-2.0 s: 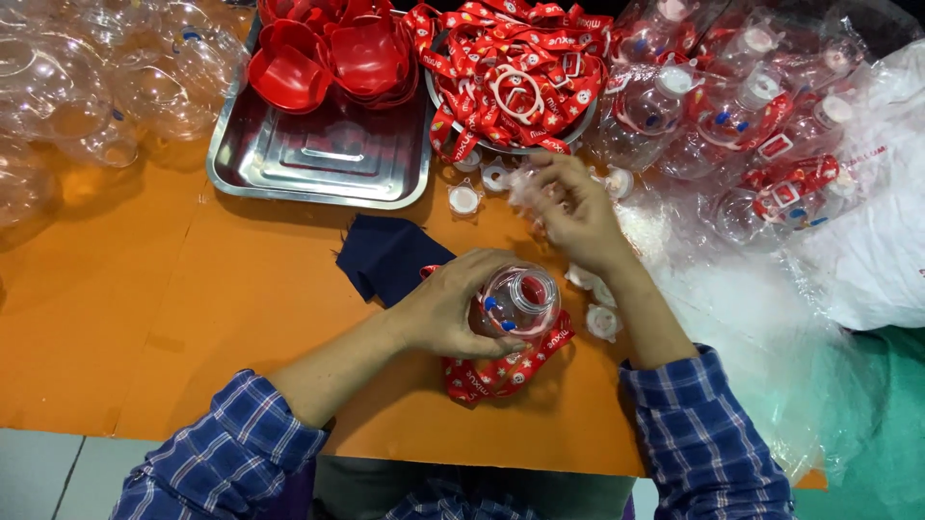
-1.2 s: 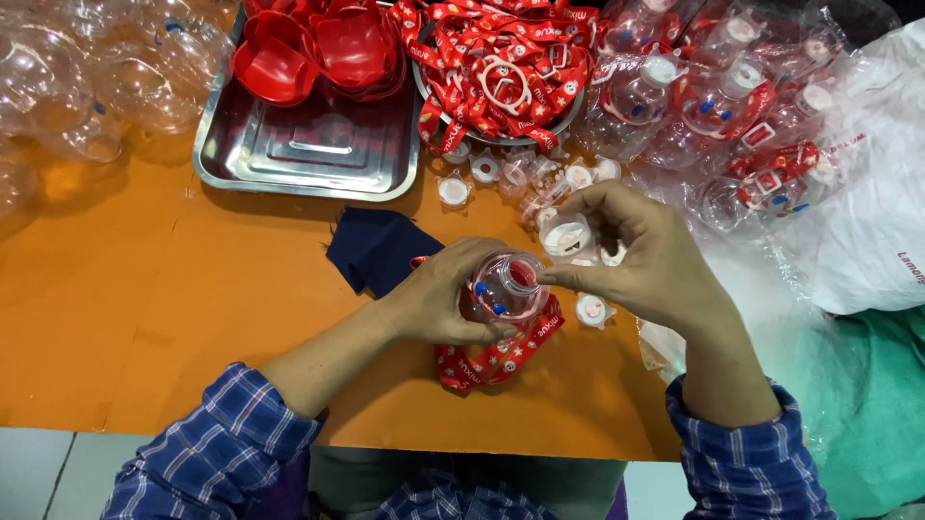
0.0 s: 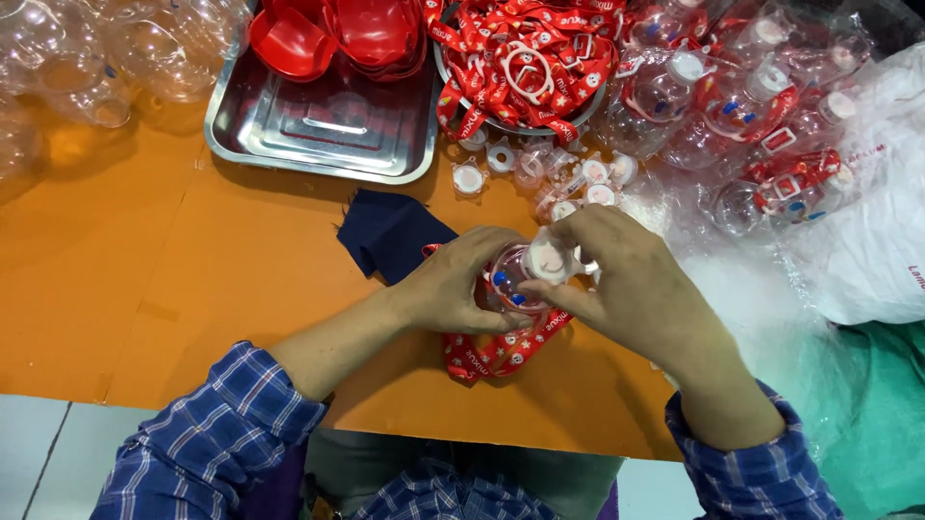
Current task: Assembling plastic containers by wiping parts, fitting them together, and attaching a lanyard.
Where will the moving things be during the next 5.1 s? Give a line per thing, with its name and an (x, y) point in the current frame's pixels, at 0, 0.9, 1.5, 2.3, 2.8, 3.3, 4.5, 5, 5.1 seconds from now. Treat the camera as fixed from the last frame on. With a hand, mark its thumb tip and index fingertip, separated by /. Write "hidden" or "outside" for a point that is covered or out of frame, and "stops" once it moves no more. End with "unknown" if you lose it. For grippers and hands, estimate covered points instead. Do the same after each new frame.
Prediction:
clear crown cap with white center: (549, 257) (550, 263) (551, 264) (586, 201) hidden hidden hidden hidden hidden
clear crown cap with white center: hidden hidden hidden hidden hidden (630, 167) (555, 260) stops
right hand: (523, 292)/(553, 248) (549, 288)/(535, 203) (514, 291)/(548, 209) (557, 216)/(592, 170) (584, 137)/(607, 107) (619, 176)/(631, 158) (544, 288)/(534, 241) (556, 289)/(540, 215) (539, 302)/(548, 212)

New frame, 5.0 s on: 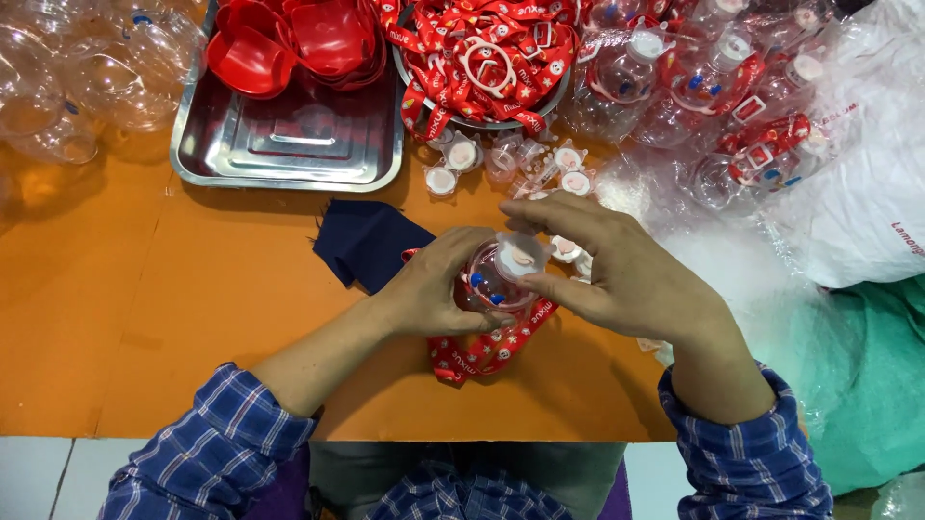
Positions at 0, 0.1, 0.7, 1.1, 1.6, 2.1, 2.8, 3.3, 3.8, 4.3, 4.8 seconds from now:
clear crown cap with white center: (519, 257) (520, 257) (521, 260) (521, 259) (554, 218) (515, 179) (468, 223) stops
pink crown cap with white center: hidden hidden hidden hidden hidden hidden (526, 184) (523, 182) (561, 226) (525, 262) (523, 259)
right hand: (524, 281)/(502, 209) (509, 295)/(511, 205) (488, 291)/(516, 208) (492, 291)/(516, 198) (526, 244)/(545, 178) (503, 204)/(508, 157) (557, 224)/(559, 202) (531, 174)/(531, 174) (572, 210)/(570, 212) (535, 246)/(554, 251) (507, 297)/(528, 245)

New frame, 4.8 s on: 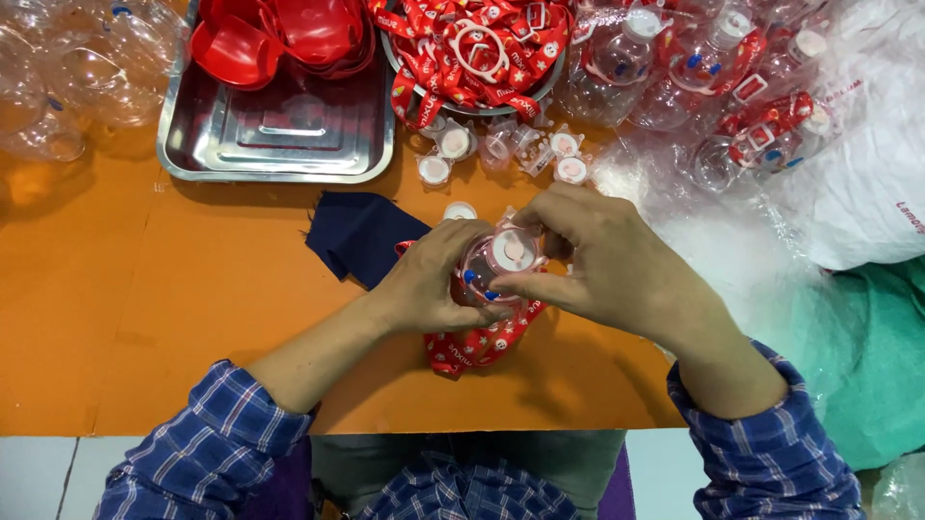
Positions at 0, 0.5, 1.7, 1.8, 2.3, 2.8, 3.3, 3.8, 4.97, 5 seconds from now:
clear round bottle with red lanyard: (496, 270) (497, 270) (496, 274) (494, 275) (493, 277) (400, 236) (447, 251) (473, 264) (497, 216) (497, 216)
pink crown cap with white center: (513, 250) (511, 248) (516, 254) (516, 257) (516, 257) (367, 137) (436, 173) (469, 180) hidden hidden
left hand: (507, 317)/(502, 243) (510, 316)/(500, 242) (511, 321)/(501, 240) (510, 319)/(501, 242) (507, 316)/(504, 238) (406, 255)/(421, 200) (464, 271)/(461, 235) (496, 273)/(481, 216) (464, 200)/(471, 236) (464, 200)/(469, 237)
right hand: (498, 289)/(519, 235) (492, 267)/(506, 222) (492, 281)/(510, 199) (493, 281)/(512, 206) (511, 286)/(509, 196) (501, 277)/(499, 269) (480, 233)/(482, 177) (476, 369)/(519, 212) (528, 250)/(538, 275) (529, 249)/(538, 276)

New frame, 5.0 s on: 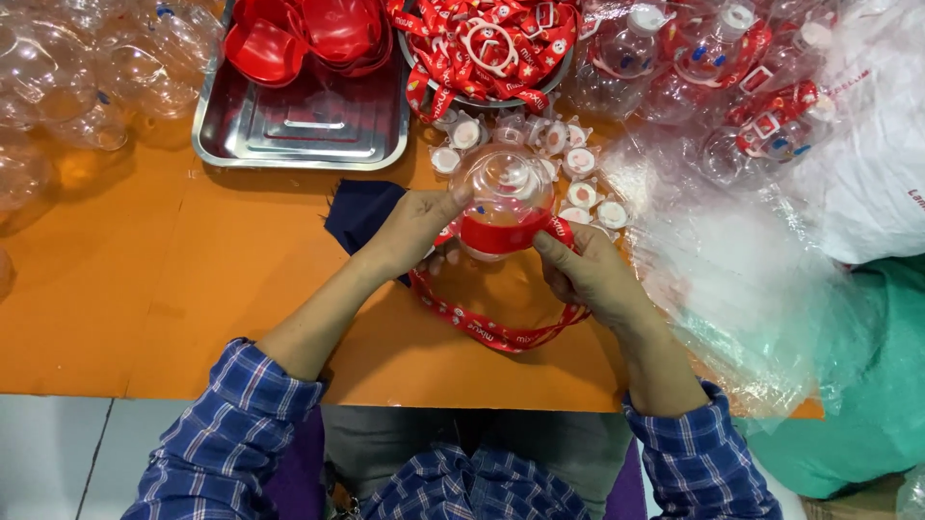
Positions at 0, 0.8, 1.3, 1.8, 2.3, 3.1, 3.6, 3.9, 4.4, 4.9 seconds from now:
left hand: (472, 185)/(477, 223) (472, 214)/(479, 198) (417, 163)/(443, 165) (391, 204)/(349, 194) (365, 236)/(355, 224) (446, 242)/(448, 230) (454, 242)/(468, 214) (492, 282)/(472, 156) (504, 271)/(498, 213) (503, 279)/(488, 192)
right hand: (532, 231)/(542, 259) (523, 254)/(530, 198) (543, 258)/(530, 238) (556, 238)/(548, 193) (563, 224)/(556, 200) (534, 236)/(527, 231) (540, 236)/(531, 224) (530, 260)/(592, 166) (519, 265)/(565, 173) (537, 256)/(573, 174)

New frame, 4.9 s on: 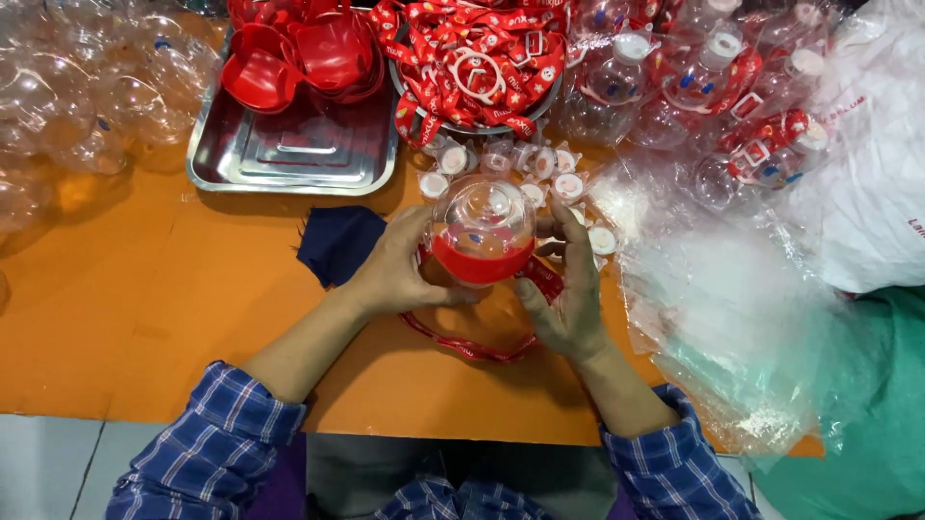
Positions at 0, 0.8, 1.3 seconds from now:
left hand: (483, 306)/(468, 218) (402, 258)/(439, 192) (391, 221)/(433, 195)
right hand: (515, 283)/(553, 200) (553, 257)/(545, 214) (579, 238)/(558, 219)

